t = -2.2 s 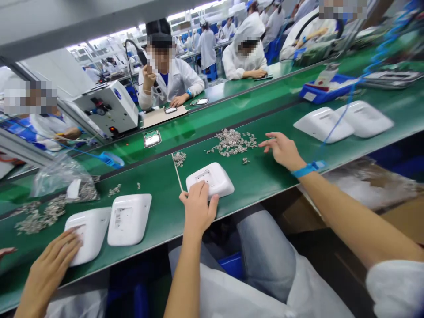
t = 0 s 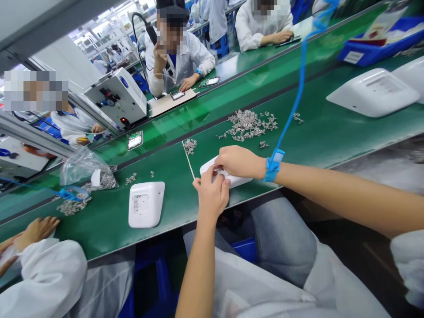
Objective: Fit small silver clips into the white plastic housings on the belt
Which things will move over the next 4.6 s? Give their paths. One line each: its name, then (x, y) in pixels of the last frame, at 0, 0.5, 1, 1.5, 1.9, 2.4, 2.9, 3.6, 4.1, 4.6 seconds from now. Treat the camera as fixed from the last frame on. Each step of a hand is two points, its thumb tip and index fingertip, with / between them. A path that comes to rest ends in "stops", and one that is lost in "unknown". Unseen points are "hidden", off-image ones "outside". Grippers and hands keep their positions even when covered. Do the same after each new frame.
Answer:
white plastic housing: (225, 172) (229, 169) (230, 168) (231, 168) (231, 168) (231, 167) (232, 166) (233, 167) (232, 167) (232, 178)
left hand: (225, 179)/(225, 180) (227, 179)/(225, 180) (228, 179)/(226, 175) (229, 179)/(226, 172) (230, 180)/(223, 167) (230, 179)/(223, 165) (233, 178)/(222, 164) (235, 180)/(224, 167) (233, 179)/(223, 166) (227, 187)/(224, 176)
right hand: (223, 163)/(221, 168) (251, 150)/(249, 151) (250, 151)/(248, 152) (250, 151)/(248, 152) (251, 151)/(248, 152) (251, 151)/(248, 152) (250, 150)/(247, 151) (251, 150)/(248, 151) stops

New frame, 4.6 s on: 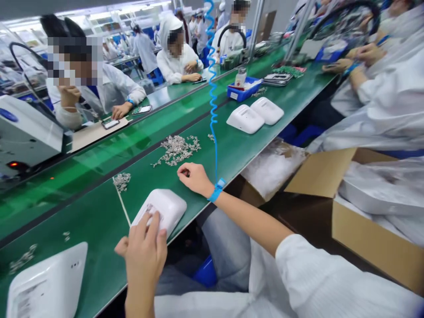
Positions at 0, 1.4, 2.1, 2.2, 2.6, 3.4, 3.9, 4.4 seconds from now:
white plastic housing: (159, 216) outside stops
white plastic housing: (245, 119) (240, 122) (192, 175) (187, 175) (183, 171) stops
small tangled silver clips: hidden (195, 166) (169, 174) (165, 175) (149, 180) (146, 180) (149, 172) (153, 174)
left hand: (159, 226)/(157, 212) (89, 231)/(88, 229) (164, 184)/(170, 182) (154, 189)/(156, 183) (138, 188)/(125, 180) (132, 188)/(138, 189) (128, 188)/(130, 192) (124, 188)/(127, 192)
right hand: (179, 174)/(177, 175) (231, 131)/(235, 128) (184, 174)/(188, 164) (177, 174)/(183, 165) (134, 184)/(135, 185) (128, 188)/(134, 178) (136, 175)/(141, 172) (139, 177)/(140, 173)

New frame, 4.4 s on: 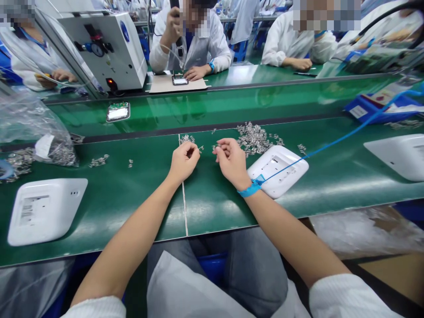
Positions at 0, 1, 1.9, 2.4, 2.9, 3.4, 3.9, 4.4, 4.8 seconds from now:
small tangled silver clips: (215, 149) (214, 150) (209, 150) (208, 150) (208, 149) (208, 157) (213, 153) hidden hidden
left hand: (198, 150)/(198, 155) (197, 158)/(208, 154) (208, 150)/(205, 152) (207, 151)/(205, 150) (204, 150)/(206, 147) (207, 155)/(209, 153) (207, 159)/(207, 155) (210, 170)/(213, 165) (202, 164)/(208, 164)
right hand: (217, 148)/(218, 143) (216, 147)/(216, 148) (209, 152)/(213, 151) (205, 152)/(210, 153) (211, 147)/(213, 151) (207, 156)/(208, 159) (215, 151)/(214, 151) (216, 149)/(217, 151) (209, 151)/(205, 149)

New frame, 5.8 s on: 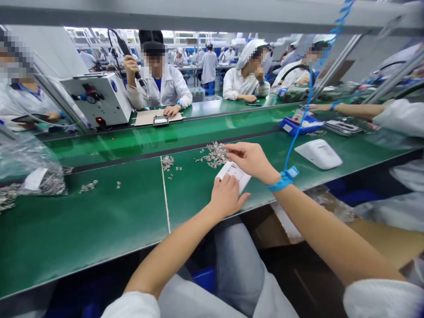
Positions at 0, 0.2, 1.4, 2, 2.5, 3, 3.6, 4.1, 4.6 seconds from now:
white plastic housing: (233, 178) (228, 181) (196, 199) (197, 198) (164, 206) (92, 217) stops
white plastic housing: (319, 154) (319, 154) (319, 154) (319, 154) (319, 154) (305, 158) (205, 194) (195, 195) (195, 197)
left hand: (250, 193)/(239, 184) (237, 196)/(226, 192) (210, 209)/(202, 206) (209, 209)/(202, 209) (163, 223)/(161, 214) (173, 213)/(167, 206) (211, 212)/(202, 206) (199, 204)/(183, 185) (196, 206)/(189, 188)
right hand: (229, 154)/(223, 149) (231, 162)/(228, 163) (195, 185)/(193, 187) (203, 179)/(201, 182) (263, 162)/(271, 155) (286, 160)/(309, 151) (203, 152)/(202, 152) (185, 178)/(188, 179) (192, 183)/(189, 187)

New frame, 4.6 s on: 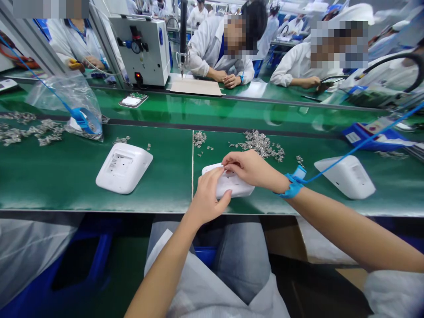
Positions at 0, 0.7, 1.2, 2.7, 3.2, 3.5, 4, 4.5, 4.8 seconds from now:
white plastic housing: (228, 181) (222, 180) (223, 179) (189, 182) (157, 174) stops
white plastic housing: (346, 177) (346, 177) (346, 177) hidden (276, 189) (243, 181) (237, 179) stops
left hand: (229, 190)/(227, 170) (228, 188)/(227, 181) (229, 188)/(229, 187) (203, 199)/(193, 185) (263, 218)/(259, 192) (258, 212)/(242, 197) (247, 194)/(235, 193) stops

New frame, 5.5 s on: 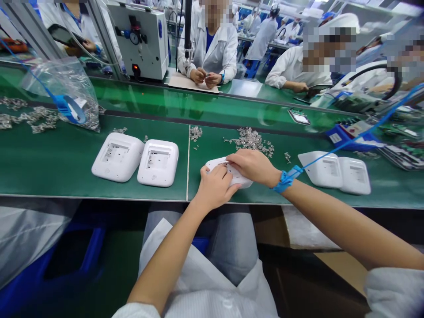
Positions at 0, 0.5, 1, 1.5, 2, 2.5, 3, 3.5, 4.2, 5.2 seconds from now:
white plastic housing: (229, 173) (213, 176) (181, 164) stops
white plastic housing: (321, 169) (321, 169) (325, 165) (261, 183) (241, 178) (241, 178) (239, 179) (238, 178) (237, 175) (232, 176)
left hand: (239, 183)/(229, 180) (227, 201)/(214, 184) (204, 175)/(188, 172) (253, 205)/(250, 184) (251, 194)/(239, 180) (249, 190)/(236, 182) (248, 190)/(236, 181) (248, 190)/(235, 183) (248, 191)/(238, 180) (229, 186)/(217, 180)
right hand: (234, 160)/(231, 161) (268, 162)/(271, 161) (324, 171)/(326, 172) (244, 160)/(243, 165) (195, 148)/(196, 146) (230, 156)/(229, 157) (243, 164)/(239, 167) (242, 164)/(239, 166) (244, 165)/(241, 169) (274, 175)/(272, 175)

